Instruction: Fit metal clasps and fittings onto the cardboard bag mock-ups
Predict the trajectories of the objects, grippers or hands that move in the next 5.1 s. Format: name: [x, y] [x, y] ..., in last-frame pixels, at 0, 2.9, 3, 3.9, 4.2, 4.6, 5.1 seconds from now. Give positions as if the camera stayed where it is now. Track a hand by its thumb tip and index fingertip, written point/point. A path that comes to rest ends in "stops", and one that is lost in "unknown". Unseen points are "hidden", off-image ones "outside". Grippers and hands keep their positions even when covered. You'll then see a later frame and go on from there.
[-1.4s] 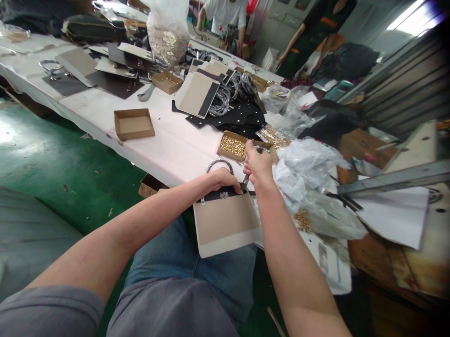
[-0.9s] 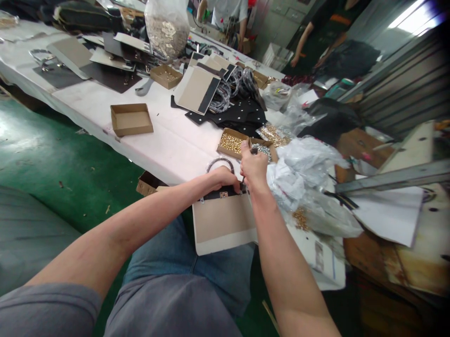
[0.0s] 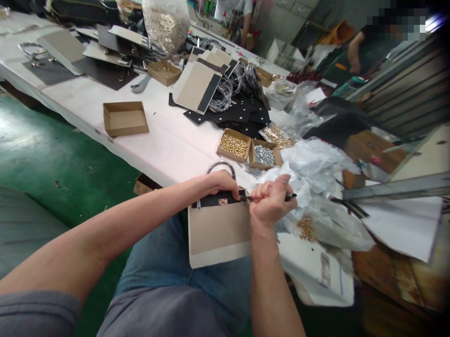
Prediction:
beige and brown bag panel with handle: [220, 227] [220, 229] [222, 231] [228, 229] [229, 229] [254, 234] [253, 245]
black pliers: [267, 198] [266, 198] [267, 196] [305, 255] [323, 265] [328, 268] [328, 268]
left hand: [240, 201]/[233, 192] [250, 196]/[239, 189] [253, 198]/[240, 191] [254, 197]/[243, 193] [253, 195]/[244, 193] [288, 213]/[260, 213] [251, 260]/[260, 242]
right hand: [286, 173]/[272, 197] [294, 175]/[274, 199] [303, 172]/[283, 196] [304, 256]/[317, 254] [313, 248]/[325, 244] [280, 225]/[273, 203] [268, 246]/[258, 237]

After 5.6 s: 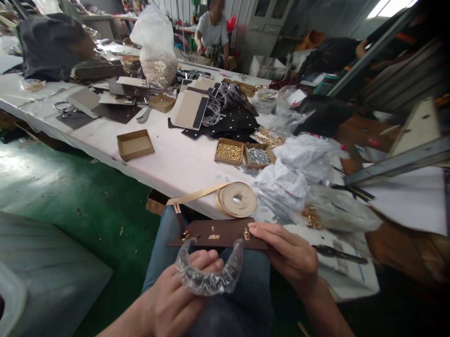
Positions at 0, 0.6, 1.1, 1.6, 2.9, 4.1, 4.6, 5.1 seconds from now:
beige and brown bag panel with handle: [218, 234] [225, 247] [232, 246] [232, 238] [232, 206] [230, 188] stops
beige tape strip on a roll: [197, 195] [197, 195] [197, 195] [197, 195] hidden [180, 200] [186, 203] [175, 210]
left hand: [198, 292]/[220, 286] [182, 260]/[187, 239] [170, 249]/[175, 247] [184, 243]/[176, 246] [206, 183]/[202, 189] [158, 211]/[157, 207] [166, 214]/[171, 208] [156, 222]/[153, 224]
right hand: [264, 240]/[250, 232] [265, 254]/[253, 244] unknown

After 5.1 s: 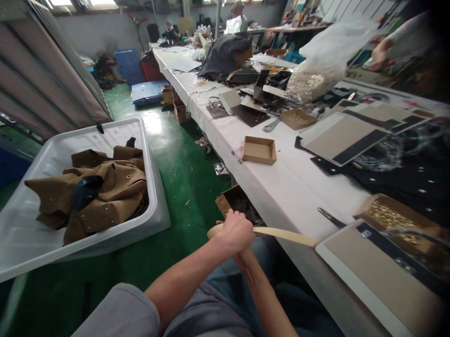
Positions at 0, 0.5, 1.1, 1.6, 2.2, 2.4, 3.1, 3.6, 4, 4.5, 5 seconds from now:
beige and brown bag panel with handle: [390, 279] [390, 279] [390, 279] [390, 279] [390, 279] [390, 279] [390, 279] [390, 279] [402, 280] [406, 302] [395, 292]
beige tape strip on a roll: [262, 230] [243, 219] [239, 225] [257, 238] [290, 230] [279, 246] [292, 269] [289, 293] [308, 297] [321, 313] [312, 277]
left hand: [258, 234]/[253, 233] [268, 280]/[260, 277] [204, 204]/[226, 198] [262, 200]/[250, 214] [261, 252]/[257, 241] [271, 252]/[267, 228] [302, 270]/[297, 253] [296, 239]/[280, 250] [329, 253]/[305, 260] [385, 291]/[343, 291] [429, 321]/[383, 313]
right hand: [222, 221]/[220, 218] [236, 217]/[226, 215] [254, 224]/[247, 219] [252, 244]/[249, 261] [285, 236]/[271, 227] [281, 239]/[274, 225] [292, 263]/[297, 236] [343, 278]/[356, 263] [386, 309]/[385, 276] outside/[413, 308] outside/[441, 310]

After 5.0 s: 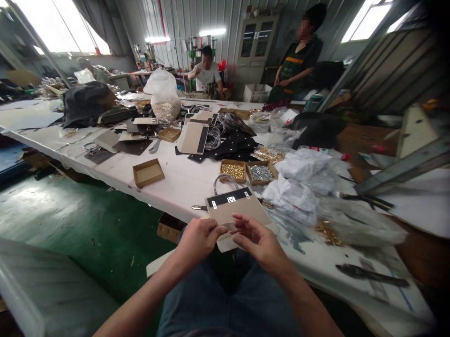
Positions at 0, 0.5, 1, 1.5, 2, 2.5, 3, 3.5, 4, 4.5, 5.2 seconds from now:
beige and brown bag panel with handle: [238, 214] [238, 214] [238, 214] [238, 214] [238, 214] [238, 214] [238, 214] [238, 214] [238, 214] [231, 217] [224, 221]
beige tape strip on a roll: [165, 262] [224, 225] [225, 215] [190, 243] [192, 244] [192, 241] [193, 244] [194, 240] [168, 246] [172, 270] [191, 282]
left hand: [226, 228]/[216, 241] [222, 226]/[227, 237] [229, 213]/[221, 226] [226, 197]/[221, 206] [225, 199]/[220, 206] [224, 200]/[220, 206] [225, 199]/[217, 208] [223, 201]/[222, 208] [183, 183]/[187, 195] [197, 211]/[198, 223] [213, 232]/[212, 233]
right hand: [235, 236]/[233, 215] [226, 226]/[226, 215] [231, 210]/[233, 212] [233, 194]/[237, 186] [232, 196]/[235, 191] [226, 197]/[227, 199] [226, 198]/[228, 200] [226, 199]/[228, 202] [235, 190]/[234, 190] [225, 212]/[221, 198] [208, 225]/[211, 213]

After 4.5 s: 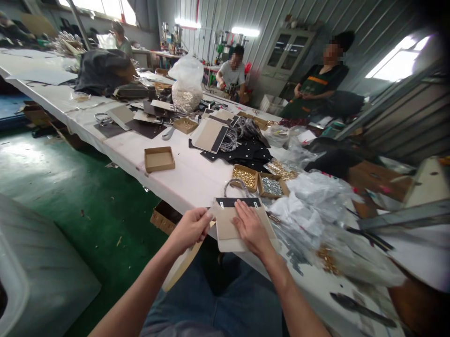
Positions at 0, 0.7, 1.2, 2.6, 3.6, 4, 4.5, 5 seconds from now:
beige tape strip on a roll: [183, 266] [197, 281] [193, 287] [226, 266] [220, 271] [220, 276] [214, 273] [220, 268]
left hand: [216, 212]/[213, 224] [227, 236]/[225, 236] [224, 229]/[225, 242] [231, 224]/[233, 223] [228, 219]/[233, 233] [233, 222]/[237, 234] [236, 250]/[241, 263] [232, 251]/[234, 264]
right hand: [237, 218]/[235, 202] [224, 228]/[224, 215] [224, 222]/[226, 223] [222, 201]/[218, 196] [224, 210]/[217, 201] [224, 212]/[218, 203] [222, 212]/[218, 202] [249, 191]/[248, 188]

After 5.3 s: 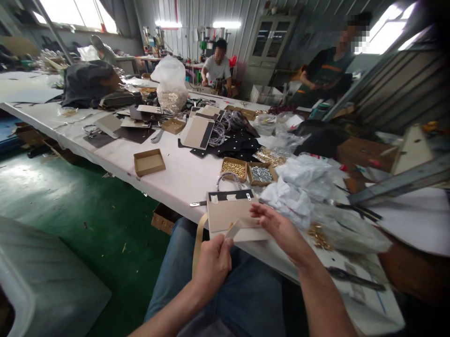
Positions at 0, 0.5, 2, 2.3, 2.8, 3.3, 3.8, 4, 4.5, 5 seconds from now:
beige tape strip on a roll: [200, 251] [212, 244] [221, 269] [224, 263] [224, 261] [228, 262] [228, 262] [228, 261] [223, 265] [223, 264]
left hand: [232, 236]/[234, 252] [259, 243]/[262, 249] [248, 218]/[249, 236] [244, 208]/[248, 224] [244, 214]/[247, 223] [245, 212]/[246, 224] [243, 213]/[245, 224] [244, 212]/[246, 225] [243, 213]/[245, 229] [243, 215]/[244, 230]
right hand: [257, 219]/[252, 206] [256, 233]/[253, 222] [249, 210]/[249, 213] [246, 196]/[246, 199] [243, 197]/[242, 200] [240, 197]/[241, 200] [236, 197]/[236, 198] [235, 197]/[236, 198] [237, 205]/[233, 198] [237, 204]/[239, 201]

